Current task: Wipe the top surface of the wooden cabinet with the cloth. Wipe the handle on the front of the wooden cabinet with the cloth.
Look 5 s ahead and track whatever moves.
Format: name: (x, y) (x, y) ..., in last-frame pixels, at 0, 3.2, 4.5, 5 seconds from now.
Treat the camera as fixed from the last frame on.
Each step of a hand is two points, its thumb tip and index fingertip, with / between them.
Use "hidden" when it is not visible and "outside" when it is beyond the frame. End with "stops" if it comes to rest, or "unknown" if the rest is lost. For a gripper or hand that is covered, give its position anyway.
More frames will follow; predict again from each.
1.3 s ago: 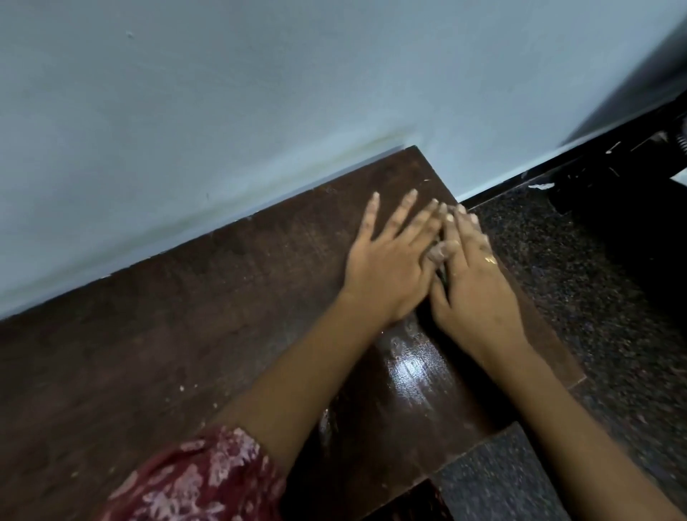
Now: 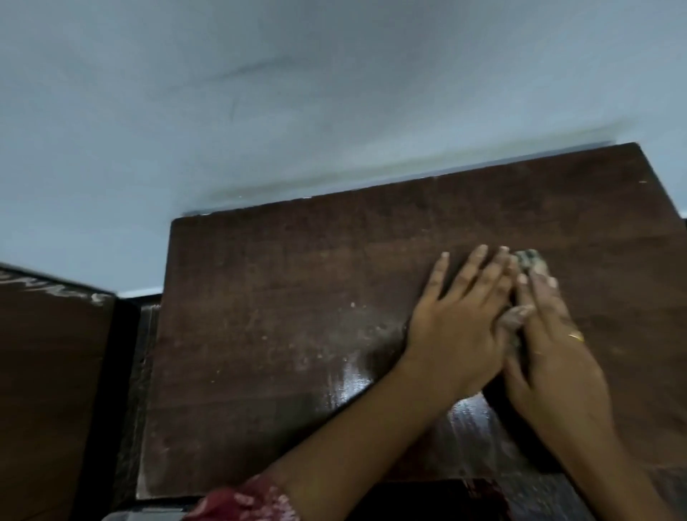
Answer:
green checkered cloth: (526, 281) hidden (485, 509) (475, 507)

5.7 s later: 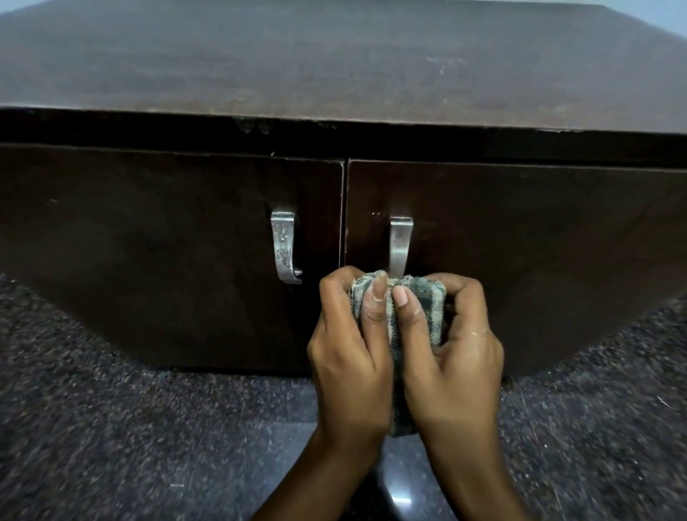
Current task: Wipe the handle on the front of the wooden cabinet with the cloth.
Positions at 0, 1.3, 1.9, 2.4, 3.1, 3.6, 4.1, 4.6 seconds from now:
green checkered cloth: (399, 322) (390, 317) (334, 364) (296, 295) (285, 306) (289, 312) (287, 288) (291, 313)
left hand: (382, 281)/(379, 278) (376, 281)/(369, 281) (313, 320)/(309, 317) (263, 214)/(250, 229) (261, 265)/(255, 273) (268, 266)/(263, 274) (249, 220)/(247, 231) (266, 265)/(266, 277)
right hand: (398, 286)/(413, 289) (394, 287)/(408, 292) (331, 334)/(333, 327) (280, 224)/(302, 229) (283, 279)/(301, 283) (289, 282)/(299, 283) (271, 232)/(294, 240) (294, 279)/(306, 277)

